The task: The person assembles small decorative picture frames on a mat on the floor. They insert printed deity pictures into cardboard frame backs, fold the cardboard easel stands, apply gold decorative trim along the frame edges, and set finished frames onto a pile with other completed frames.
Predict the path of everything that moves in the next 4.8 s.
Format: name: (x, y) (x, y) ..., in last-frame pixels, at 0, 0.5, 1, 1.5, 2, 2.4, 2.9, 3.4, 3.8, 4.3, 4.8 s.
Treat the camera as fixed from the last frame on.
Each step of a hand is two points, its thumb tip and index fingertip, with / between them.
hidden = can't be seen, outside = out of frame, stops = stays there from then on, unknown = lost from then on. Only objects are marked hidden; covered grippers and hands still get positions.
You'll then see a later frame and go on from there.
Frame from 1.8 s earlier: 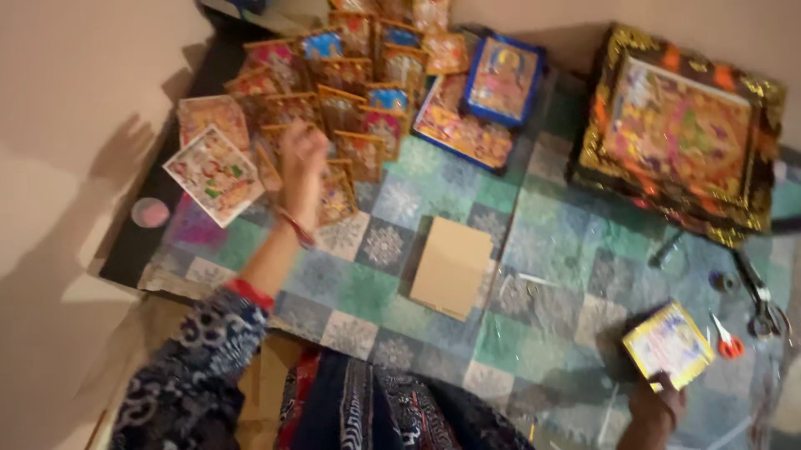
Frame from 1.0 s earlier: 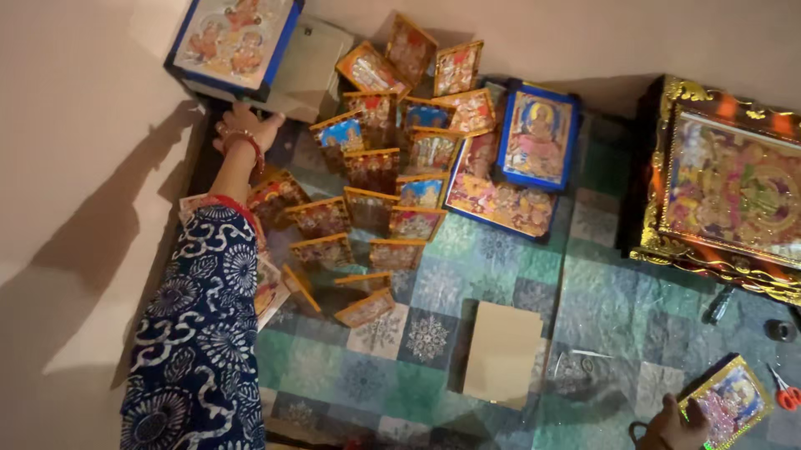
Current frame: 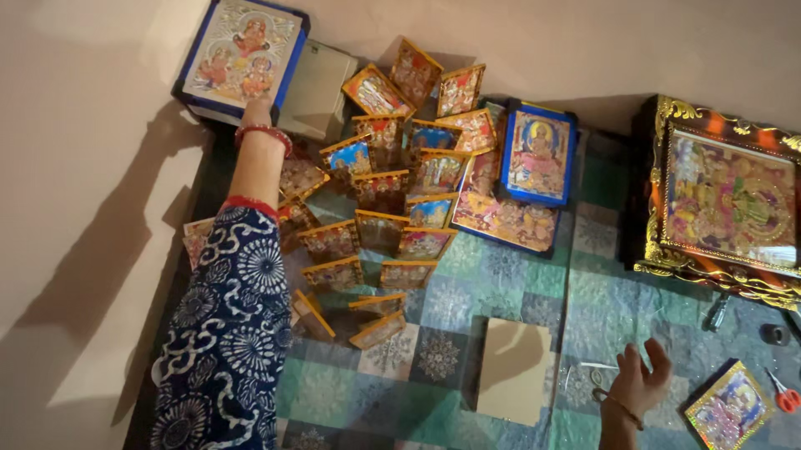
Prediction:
thin stack of cardboard backs: (315, 90) (319, 82) (314, 72) (548, 231) (529, 261) (536, 256) (600, 348) stops
thick stack of cardboard backs: hidden hidden hidden (331, 99) (331, 99) (331, 99) (331, 99) (331, 99) (331, 99) (324, 78) (328, 64)
left hand: (267, 71)/(280, 89) (294, 73)/(304, 101) (307, 80)/(313, 81) (486, 263)/(472, 225) (487, 210)/(474, 178) (465, 210)/(451, 181) (458, 221)/(452, 196) (299, 72)/(294, 67) (302, 87)/(295, 89) (303, 79)/(306, 81) (304, 71)/(315, 66)
right hand: (631, 348)/(651, 343) (624, 354)/(645, 348) (610, 337)/(630, 329) (571, 295)/(576, 269) (514, 262)/(559, 254) (477, 274)/(546, 255) (554, 368)/(617, 345) (553, 371)/(605, 344) stops

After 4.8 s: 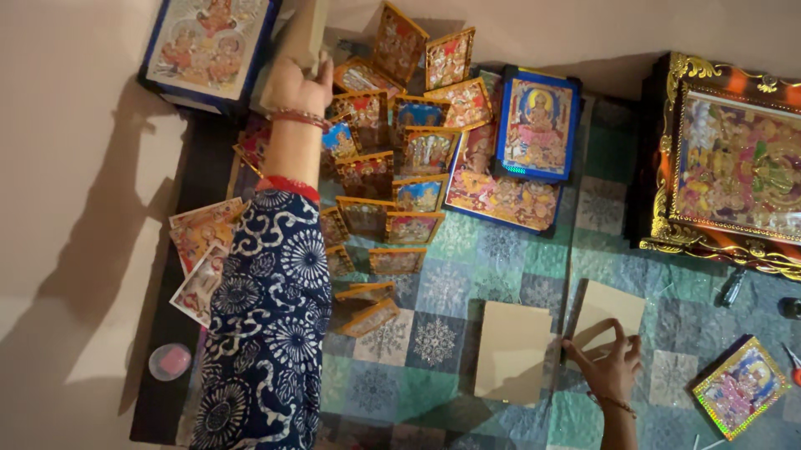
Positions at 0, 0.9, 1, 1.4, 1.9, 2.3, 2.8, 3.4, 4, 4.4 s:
cardboard frame back: (512, 352) (516, 351) (526, 353) (562, 361) (562, 361) (544, 354) (525, 366) (494, 379) (474, 353) (480, 362)
cardboard frame back: hidden hidden hidden hidden (451, 329) (451, 329) (451, 329) (497, 278) (514, 280) (515, 277)
thin stack of cardboard backs: (608, 323) (708, 409) (708, 409) (708, 409) (708, 409) (708, 409) (708, 409) hidden hidden hidden
thick stack of cardboard backs: (303, 37) (463, 334) (462, 356) (525, 375) (630, 330) (651, 342) stops
left hand: (286, 46)/(298, 40) (393, 348)/(393, 325) (403, 371)/(401, 349) (478, 389)/(473, 370) (562, 368)/(546, 342) (479, 339)/(458, 321) (462, 353)/(452, 343) (431, 370)/(440, 367) (427, 357)/(435, 342) (430, 363)/(486, 314)
right hand: (564, 347)/(620, 321) (462, 343)/(515, 308) (460, 341)/(510, 301) (571, 358)/(562, 332) (657, 297)/(685, 291) (534, 330)/(553, 297) (528, 348)/(535, 316) (522, 321)/(529, 291) (484, 321)/(485, 289) (488, 319)/(485, 293)

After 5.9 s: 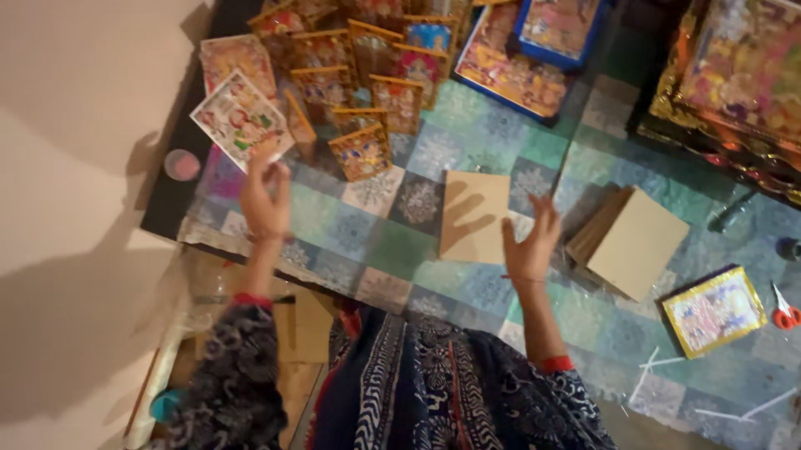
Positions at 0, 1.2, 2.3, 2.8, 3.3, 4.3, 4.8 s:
thick stack of cardboard backs: (633, 243) (633, 243) (633, 243) (633, 243) (649, 253) (701, 287) (701, 287)
stack of deity prints: (237, 63) (253, 75) (259, 79) (205, 21) (305, 73) (634, 214) (634, 194)
red and yellow goddess print: hidden hidden hidden hidden hidden (624, 212) (619, 193)
left hand: (287, 166)/(270, 146) (266, 84)/(200, 63) (264, 78)/(242, 39) (193, 5)/outside (262, 94)/(269, 69) (554, 208)/(548, 191) (586, 209)/(586, 193)
right hand: (508, 222)/(534, 197) (481, 227)/(504, 205) (477, 232)/(505, 211) (466, 224)/(509, 201) (583, 243)/(606, 219) (634, 232)/(656, 228) (624, 221)/(651, 204)

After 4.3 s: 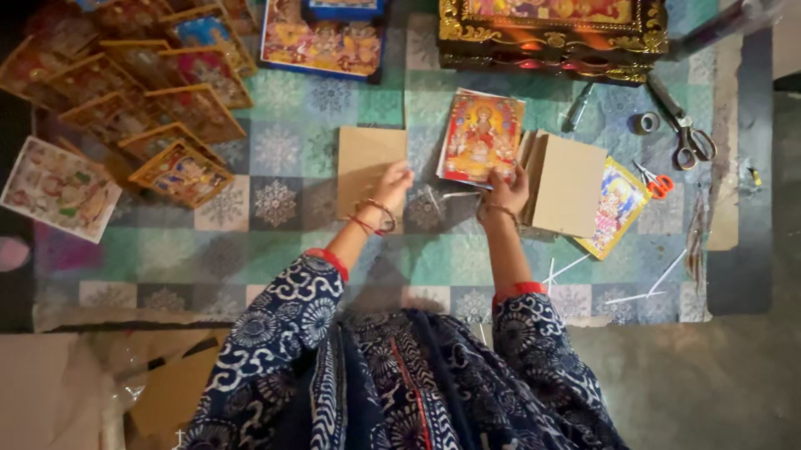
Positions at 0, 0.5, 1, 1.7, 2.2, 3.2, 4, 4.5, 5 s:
stack of deity prints: (482, 139) (478, 119) stops
red and yellow goddess print: (482, 139) (479, 116) (479, 114) (478, 117) (481, 113) (424, 181) (361, 181) (372, 171) (374, 171)
left hand: (422, 158)/(415, 143) (455, 148)/(454, 132) (451, 146)/(454, 126) (442, 88)/(436, 77) (452, 89)/(446, 84) (393, 174)/(395, 143) (355, 165)/(344, 168) (353, 160)/(346, 142) (363, 156)/(350, 146)
right hand: (496, 155)/(516, 144) (483, 148)/(499, 122) (456, 162)/(482, 139) (447, 173)/(481, 146) (446, 174)/(480, 148) (452, 194)/(445, 188) (398, 189)/(399, 186) (406, 190)/(412, 188) (404, 193)/(413, 194)

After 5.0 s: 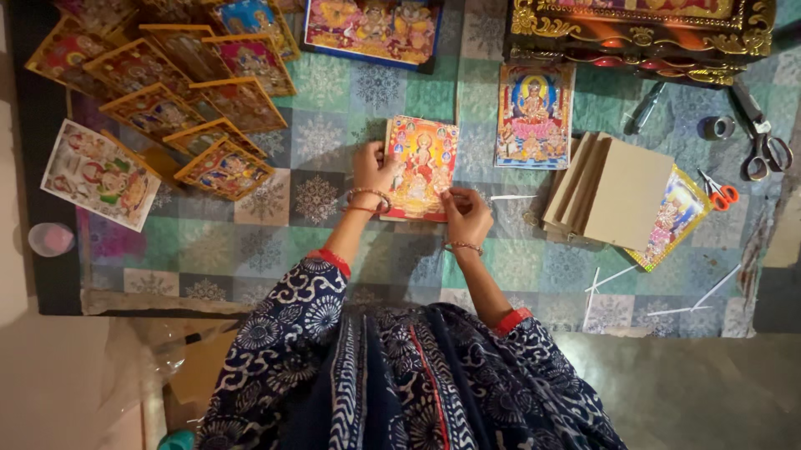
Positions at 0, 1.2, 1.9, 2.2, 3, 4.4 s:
red and yellow goddess print: (419, 169) (396, 180) (396, 180) (396, 180) (396, 180) (425, 174)
roll of gold tape: (720, 127) (731, 124) (564, 227) (529, 233) (518, 225) (398, 201)
left hand: (402, 146)/(389, 134) (354, 194)/(322, 173) (544, 237)/(564, 206) (512, 236)/(511, 220) (467, 212)/(469, 206) (393, 185)/(397, 179)
right hand: (445, 189)/(453, 189) (696, 123)/(741, 97) (531, 234)/(565, 195) (504, 236)/(543, 203) (501, 227)/(531, 206) (439, 193)/(454, 167)

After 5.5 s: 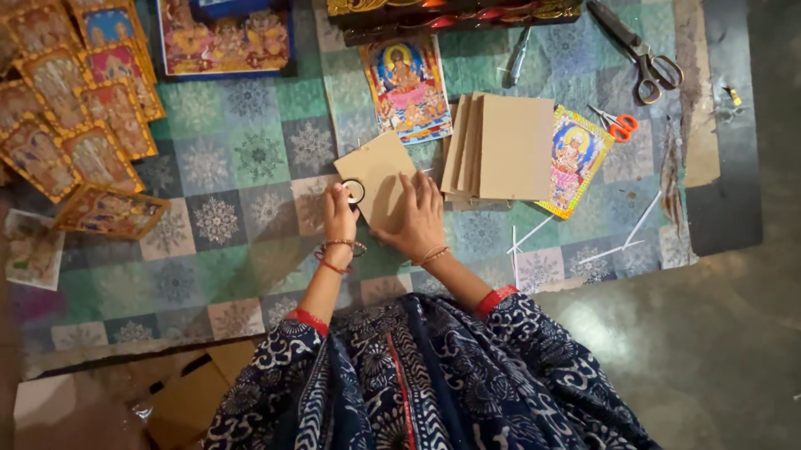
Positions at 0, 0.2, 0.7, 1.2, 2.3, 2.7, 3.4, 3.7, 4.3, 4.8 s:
cardboard frame back: (379, 181) (382, 178) (386, 182) (374, 200) (365, 194) stops
roll of gold tape: (352, 191) (354, 188) (356, 181) (354, 186) (372, 251) (372, 251) (360, 239) (379, 246) (374, 251) (371, 260)
left hand: (337, 181)/(347, 184) (340, 175)/(349, 180) (341, 168)/(351, 173) (348, 173)/(349, 175) (366, 262)/(363, 250) (362, 265)/(361, 254) (354, 255)/(352, 243) (367, 261)/(367, 247) (364, 264)/(363, 251) (362, 267)/(363, 253)
right hand: (376, 231)/(406, 173) (374, 233)/(403, 172) (368, 232)/(411, 179) (422, 234)/(419, 214) (393, 253)/(389, 249) (394, 257)/(388, 248) (381, 251)/(385, 234) (364, 266)/(379, 223) (367, 269)/(383, 233) (360, 276)/(375, 240)

